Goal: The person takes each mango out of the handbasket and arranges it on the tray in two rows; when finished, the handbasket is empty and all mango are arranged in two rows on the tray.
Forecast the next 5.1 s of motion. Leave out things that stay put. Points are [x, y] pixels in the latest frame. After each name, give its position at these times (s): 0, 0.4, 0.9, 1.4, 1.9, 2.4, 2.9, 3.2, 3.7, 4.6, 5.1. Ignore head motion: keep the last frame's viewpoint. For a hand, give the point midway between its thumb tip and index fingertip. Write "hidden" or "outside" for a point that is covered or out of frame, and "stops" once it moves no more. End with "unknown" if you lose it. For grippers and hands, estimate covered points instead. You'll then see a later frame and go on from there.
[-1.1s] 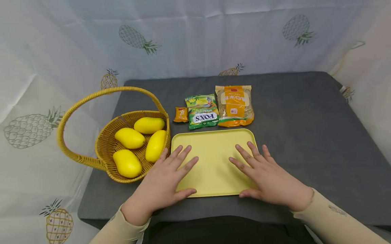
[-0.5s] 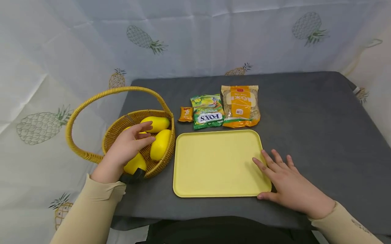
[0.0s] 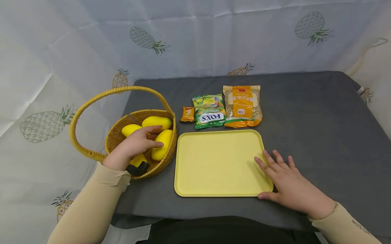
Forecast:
yellow mango: [162, 145] [162, 145] [160, 142] [160, 136] [191, 146] [198, 146] stops
left hand: [162, 135] [164, 139] [162, 136] [160, 131] [191, 142] [197, 142] [193, 140] [194, 140] [195, 141] [143, 113] [126, 113]

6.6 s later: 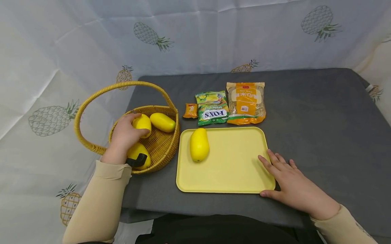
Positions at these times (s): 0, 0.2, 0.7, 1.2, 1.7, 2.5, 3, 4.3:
yellow mango: [142, 125] [142, 125] [143, 122] [180, 130] [223, 142] [241, 147] [245, 147] [240, 147]
left hand: [143, 122] [141, 122] [142, 121] [180, 136] [226, 147] [245, 152] [250, 154] [170, 100]

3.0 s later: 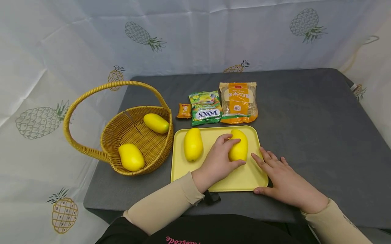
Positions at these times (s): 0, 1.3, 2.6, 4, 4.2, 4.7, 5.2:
yellow mango with green tip: [156, 123] [156, 123] [156, 123] [154, 111] [164, 122] [191, 160] [195, 169]
left hand: [243, 152] [164, 100] [156, 119] [152, 111] [161, 122] [190, 161] [194, 167]

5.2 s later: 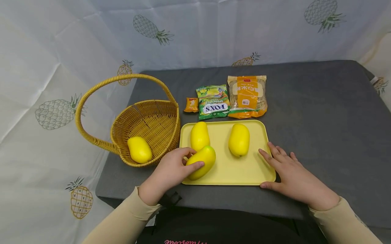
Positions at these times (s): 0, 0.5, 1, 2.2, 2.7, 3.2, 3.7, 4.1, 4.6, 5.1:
yellow mango: [140, 150] [140, 150] [140, 150] [140, 150] [140, 150] [140, 150] [146, 146] [147, 144] [159, 130] [183, 133]
left hand: [200, 161] [201, 163] [201, 165] [157, 128] [139, 122] [141, 128] [149, 136] [151, 141] [163, 127] [190, 135]

